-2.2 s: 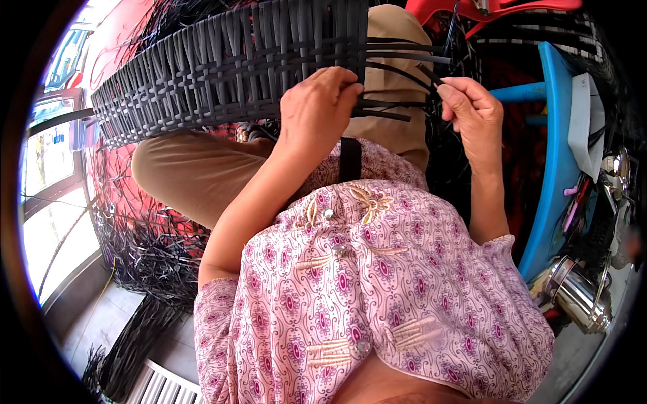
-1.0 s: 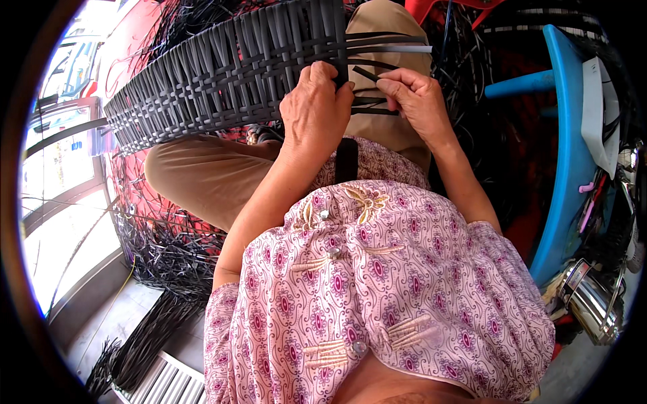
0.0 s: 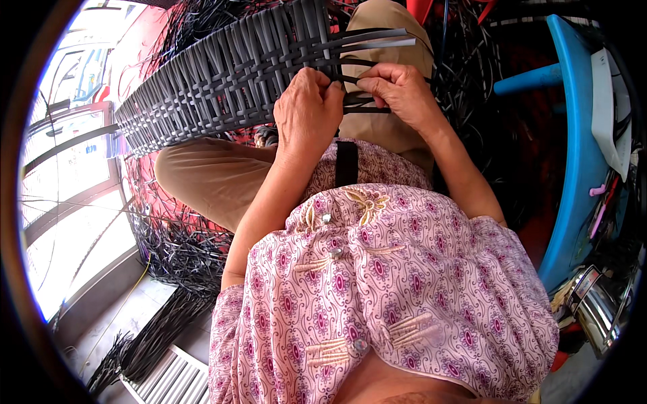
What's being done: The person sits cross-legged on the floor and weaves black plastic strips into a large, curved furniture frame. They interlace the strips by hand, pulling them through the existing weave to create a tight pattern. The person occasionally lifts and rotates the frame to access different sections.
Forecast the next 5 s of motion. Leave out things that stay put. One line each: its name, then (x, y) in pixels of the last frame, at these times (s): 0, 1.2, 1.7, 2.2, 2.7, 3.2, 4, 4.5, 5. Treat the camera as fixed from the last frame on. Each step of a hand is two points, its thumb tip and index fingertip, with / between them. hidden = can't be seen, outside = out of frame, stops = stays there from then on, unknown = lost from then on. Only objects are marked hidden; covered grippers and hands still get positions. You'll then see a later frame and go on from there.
curved black woven furniture frame: (224, 81) (208, 93) (197, 89) (196, 91) (193, 93) (189, 94) (200, 84) (188, 100) (171, 108)
black plastic weaving strip: (351, 80) (338, 94) (348, 97) (358, 92) (348, 93) (346, 93) (341, 83) (273, 71) (266, 77)
left hand: (336, 84)/(321, 86) (323, 102)/(320, 99) (336, 96)/(333, 91) (333, 97)/(333, 89) (326, 99)/(326, 92) (321, 98)/(321, 91) (302, 88)/(305, 81) (233, 92)/(228, 82) (253, 86)/(244, 72)
right hand: (362, 82)/(360, 86) (343, 95)/(344, 98) (355, 94)/(362, 98) (370, 94)/(376, 101) (365, 94)/(368, 100) (364, 95)/(367, 102) (368, 85)/(373, 90) (329, 52)/(330, 48) (280, 86)/(279, 80)

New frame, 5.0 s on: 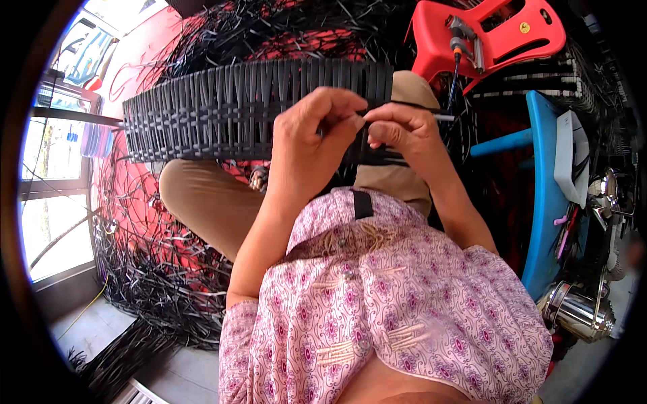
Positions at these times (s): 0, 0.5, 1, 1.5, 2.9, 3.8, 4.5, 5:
black plastic weaving strip: (364, 118) (370, 134) (364, 137) (366, 132) (360, 136) (349, 137) (327, 132) (309, 137)
left hand: (357, 121)/(355, 108) (356, 135)/(344, 128) (352, 136)/(341, 129) (351, 132)/(343, 128) unknown
right hand: (372, 129)/(362, 122) (382, 137)/(381, 135) (374, 141)/(371, 136) (378, 137)/(376, 136) (368, 136)/(372, 139) (356, 142)/(362, 136) (359, 139)/(358, 134) (312, 151)/(308, 126)

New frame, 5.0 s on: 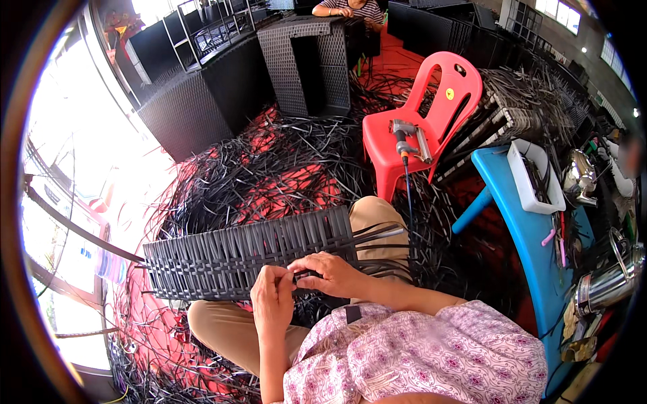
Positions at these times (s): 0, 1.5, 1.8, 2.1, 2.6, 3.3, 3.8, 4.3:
black plastic weaving strip: (296, 275) (321, 262) (318, 266) (315, 268) (311, 270) (289, 277) stops
left hand: (287, 274)/(284, 278) (314, 265)/(305, 266) (308, 265)/(303, 264) (307, 266)/(302, 262) (304, 272)/(299, 268) (266, 275)/(265, 280) stops
right hand: (301, 284)/(295, 267) (327, 261)/(329, 260) (325, 264)/(332, 265) (321, 266)/(327, 266) (317, 267)/(323, 266) (313, 273)/(313, 268) stops

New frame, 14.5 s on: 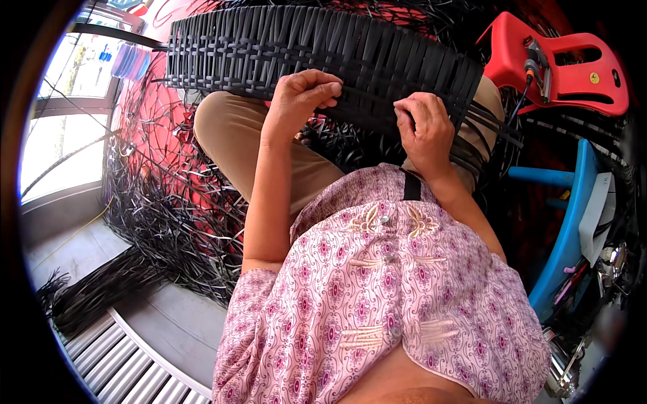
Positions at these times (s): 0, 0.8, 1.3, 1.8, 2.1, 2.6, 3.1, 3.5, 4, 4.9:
black plastic weaving strip: (366, 95) (367, 79) (373, 94) (368, 95) (368, 92) (358, 91) (357, 89) (357, 88) (362, 85) (385, 92)
left hand: (337, 85)/(339, 84) (358, 74)/(358, 72) (360, 89)/(348, 82) (358, 91)/(348, 84) (352, 88)/(348, 79) (350, 90)/(349, 82) (346, 89)/(344, 84) (349, 86)/(347, 84) (338, 79)/(341, 73) outside
right hand: (402, 108)/(404, 105) (370, 84)/(364, 77) (382, 93)/(383, 98) (378, 94)/(385, 96) (379, 91)/(384, 97) (366, 90)/(374, 91) (362, 89)/(371, 90) (360, 88)/(370, 90) (368, 81)/(372, 87) (393, 90)/(391, 94)

